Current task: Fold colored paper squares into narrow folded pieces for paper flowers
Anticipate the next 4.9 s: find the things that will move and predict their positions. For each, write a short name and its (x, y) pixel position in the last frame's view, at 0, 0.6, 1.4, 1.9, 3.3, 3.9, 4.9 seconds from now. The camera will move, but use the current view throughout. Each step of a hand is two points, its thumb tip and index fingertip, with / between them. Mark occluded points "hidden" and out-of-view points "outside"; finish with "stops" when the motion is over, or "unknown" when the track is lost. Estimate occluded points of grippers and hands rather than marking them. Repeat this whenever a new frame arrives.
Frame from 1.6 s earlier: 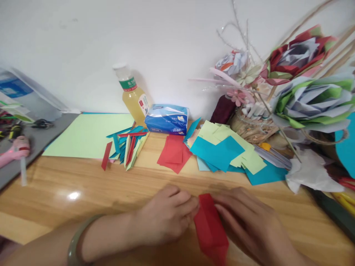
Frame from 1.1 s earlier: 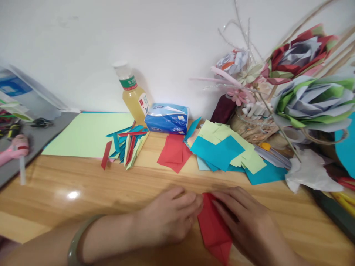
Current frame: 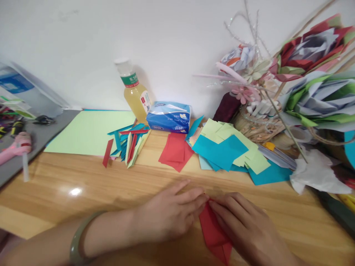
red folded paper piece: (214, 232) (214, 232) (217, 227) (204, 210) (208, 188) stops
left hand: (196, 219)/(204, 207) (195, 217)/(205, 205) (195, 215)/(204, 204) (192, 208)/(194, 199) (194, 192)/(196, 197) (195, 187)/(197, 195) (196, 184)/(194, 193)
right hand: (226, 216)/(210, 205) (224, 218)/(207, 202) (234, 217)/(222, 205) (222, 237)/(215, 230) (222, 197)/(222, 201) (222, 193)/(223, 200) (222, 190)/(222, 198)

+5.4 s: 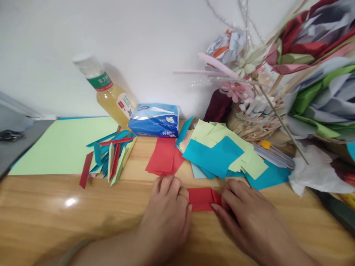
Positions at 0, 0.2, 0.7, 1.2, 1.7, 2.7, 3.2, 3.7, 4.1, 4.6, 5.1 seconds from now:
red folded paper piece: (203, 199) (205, 199) (202, 200) (202, 202) (205, 244) (205, 215) (206, 212) (207, 206) stops
left hand: (186, 201)/(185, 200) (188, 200)/(195, 200) (188, 225)/(192, 210) (182, 223)/(186, 210) (193, 226)/(199, 203) (192, 222)/(193, 216) (195, 221)/(195, 215) (193, 207)/(196, 215) (191, 202)/(193, 212) (193, 211)/(190, 213) (188, 203)/(190, 212)
right hand: (218, 200)/(225, 210) (216, 200)/(225, 209) (217, 201)/(225, 209) (224, 210)/(214, 205) (224, 248)/(204, 237) (223, 226)/(209, 210) (225, 217)/(221, 217) (224, 210)/(223, 217) (223, 208)/(225, 218) (224, 209)/(227, 220) (222, 205)/(223, 215)

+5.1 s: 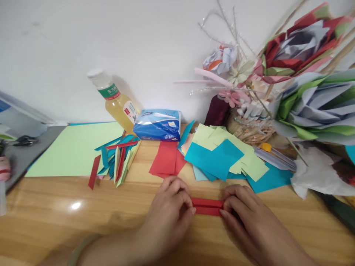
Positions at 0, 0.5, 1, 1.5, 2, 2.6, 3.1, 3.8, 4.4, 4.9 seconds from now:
red folded paper piece: (207, 206) (206, 206) (208, 206) (203, 205) (206, 205) (215, 218) (208, 214) (206, 211) (207, 214) (210, 209)
left hand: (190, 204)/(192, 212) (186, 205)/(196, 199) (195, 225)/(203, 206) (195, 235)/(194, 210) (206, 240)/(210, 217) (202, 240)/(214, 225) (198, 210)/(195, 218) (188, 199)/(193, 204) (198, 209)/(196, 218) (200, 208)/(197, 209)
right hand: (223, 206)/(224, 217) (225, 205)/(219, 202) (222, 222)/(212, 202) outside/(212, 207) (228, 235)/(210, 207) (232, 226)/(220, 218) (226, 214)/(224, 222) (226, 207)/(223, 209) (223, 217)/(214, 216) (233, 231)/(212, 213)

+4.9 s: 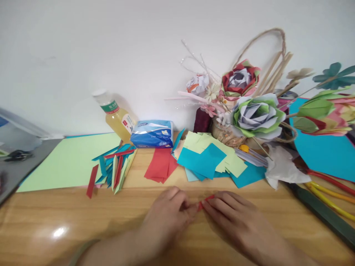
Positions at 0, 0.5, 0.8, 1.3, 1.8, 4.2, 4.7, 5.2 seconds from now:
red folded paper piece: (201, 204) (197, 207) (195, 208) (200, 200) (196, 205) (116, 154) (117, 157) (117, 157)
red paper rectangle: hidden hidden hidden hidden hidden (161, 166) (164, 162) (184, 188)
left hand: (192, 206)/(190, 208) (189, 229)/(188, 224) (184, 232)/(185, 224) (182, 235)/(188, 222) (180, 241)/(186, 226) (117, 174)/(109, 157) (170, 175)/(163, 161) unknown
right hand: (217, 216)/(202, 207) (224, 219)/(206, 204) (219, 217)/(205, 200) (201, 240)/(182, 212) (220, 239)/(208, 189) unknown

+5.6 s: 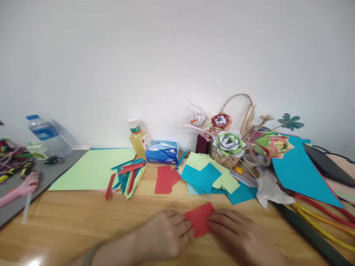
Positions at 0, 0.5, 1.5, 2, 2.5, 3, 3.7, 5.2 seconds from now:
red paper rectangle: (200, 219) (198, 214) (198, 216) (199, 216) (199, 214) (201, 216) (193, 210) (199, 213)
left hand: (192, 235)/(193, 231) (191, 221)/(190, 230) (179, 218)/(182, 218) (178, 215)/(179, 219) (179, 215)/(179, 220) (185, 223)/(188, 222) (175, 228)/(191, 210) (185, 233)/(200, 221)
right hand: (218, 228)/(208, 226) (214, 225)/(208, 226) (215, 216)/(213, 211) unknown

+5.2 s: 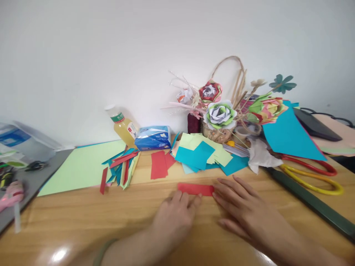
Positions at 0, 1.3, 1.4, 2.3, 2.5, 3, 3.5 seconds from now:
red paper rectangle: (196, 189) (203, 201) (199, 198) (207, 191) (205, 194) (204, 192) (203, 190)
left hand: (185, 209)/(198, 195) (201, 199)/(199, 199) (199, 197)/(197, 199) (196, 211)/(192, 214) (195, 215)/(192, 218) (193, 210)/(191, 215) (194, 218)/(193, 218)
right hand: (218, 216)/(212, 195) (215, 190)/(202, 191) (215, 199)/(202, 200) (209, 206)/(205, 207) (207, 207)/(206, 210) (209, 204)/(212, 212) (206, 199)/(210, 205)

